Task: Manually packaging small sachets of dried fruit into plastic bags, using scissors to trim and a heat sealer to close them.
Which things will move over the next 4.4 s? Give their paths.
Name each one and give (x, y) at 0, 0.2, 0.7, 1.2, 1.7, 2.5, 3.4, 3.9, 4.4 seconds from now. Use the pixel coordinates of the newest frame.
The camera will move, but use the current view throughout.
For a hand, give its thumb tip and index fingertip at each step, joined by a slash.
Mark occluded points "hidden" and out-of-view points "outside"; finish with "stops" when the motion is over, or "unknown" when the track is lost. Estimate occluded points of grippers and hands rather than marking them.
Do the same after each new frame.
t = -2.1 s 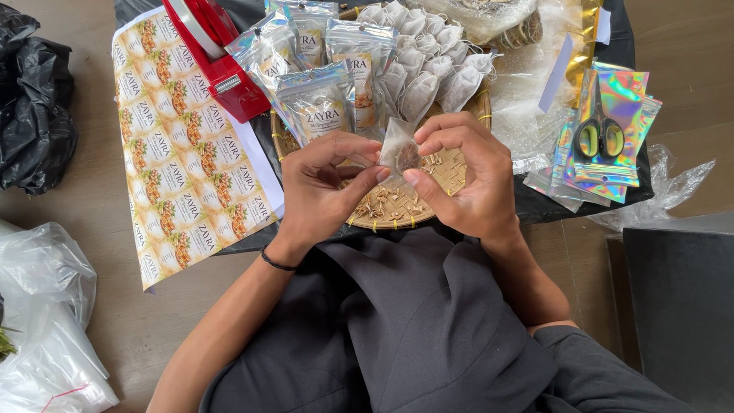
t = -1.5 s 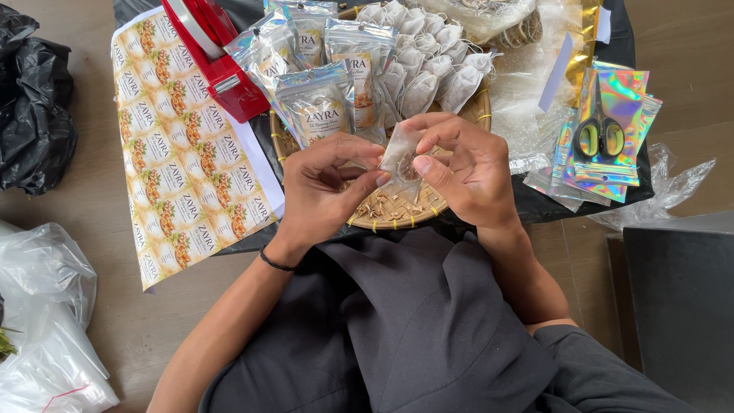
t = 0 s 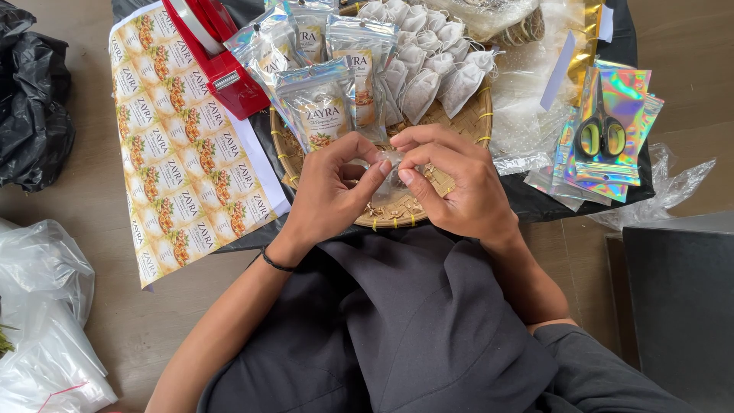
right hand: (402, 166)/(403, 175) (403, 166)/(404, 175) (405, 168)/(407, 178) (402, 167)/(406, 174) (402, 174)/(406, 182) (402, 182)/(410, 189) (404, 185)/(405, 192) (408, 182)/(408, 186) (402, 170)/(410, 170)

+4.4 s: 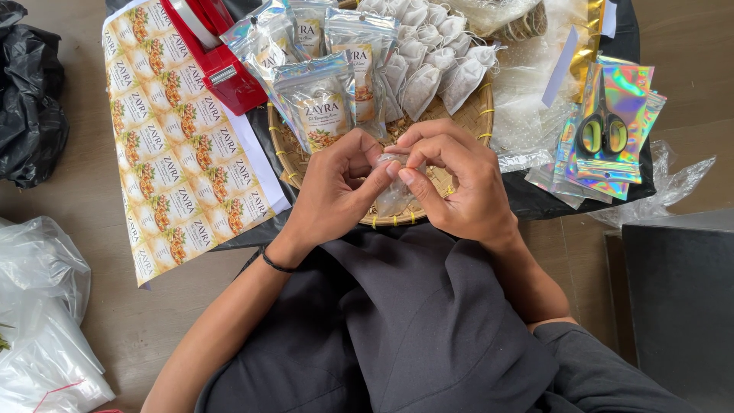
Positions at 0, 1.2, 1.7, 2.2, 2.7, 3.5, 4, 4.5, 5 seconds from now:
left hand: (393, 167)/(382, 168) (389, 158)/(379, 174) (388, 157)/(380, 173) (376, 149)/(379, 173) (386, 153)/(375, 165) (388, 160)/(380, 170) stops
right hand: (403, 168)/(411, 168) (402, 170)/(404, 167) (400, 170)/(402, 166) (399, 171)/(400, 168) (396, 170)/(397, 169) (397, 174)/(402, 171) (400, 178)/(403, 164) (397, 180)/(401, 170) (393, 184)/(399, 177)

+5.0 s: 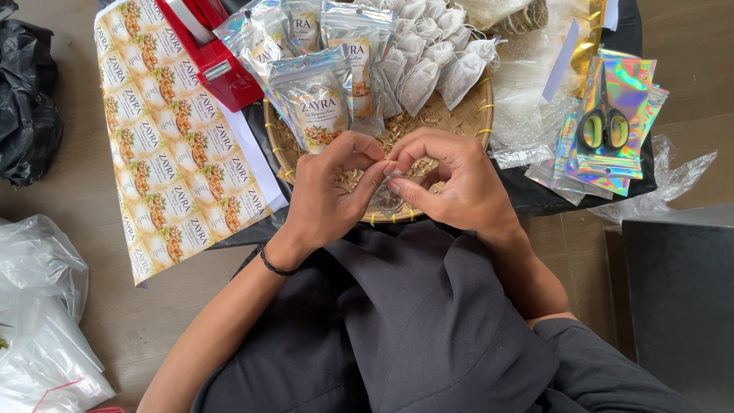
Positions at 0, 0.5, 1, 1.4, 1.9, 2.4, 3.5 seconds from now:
clear sachet with tea bag and dried citrus slice: (387, 192) (388, 174) (388, 174) (388, 177) (387, 177) (388, 167) (400, 147)
left hand: (389, 161)/(385, 160) (391, 174)/(375, 145) (392, 172)/(381, 143) (390, 173)/(383, 142) (387, 169)/(378, 144) (379, 163)/(362, 135) (205, 311)/(203, 333)
right hand: (391, 182)/(398, 175) (404, 170)/(413, 166) (403, 171)/(409, 168) (405, 168)/(410, 170) (409, 165)/(412, 171) (428, 142)/(420, 145) (427, 129)/(425, 136)

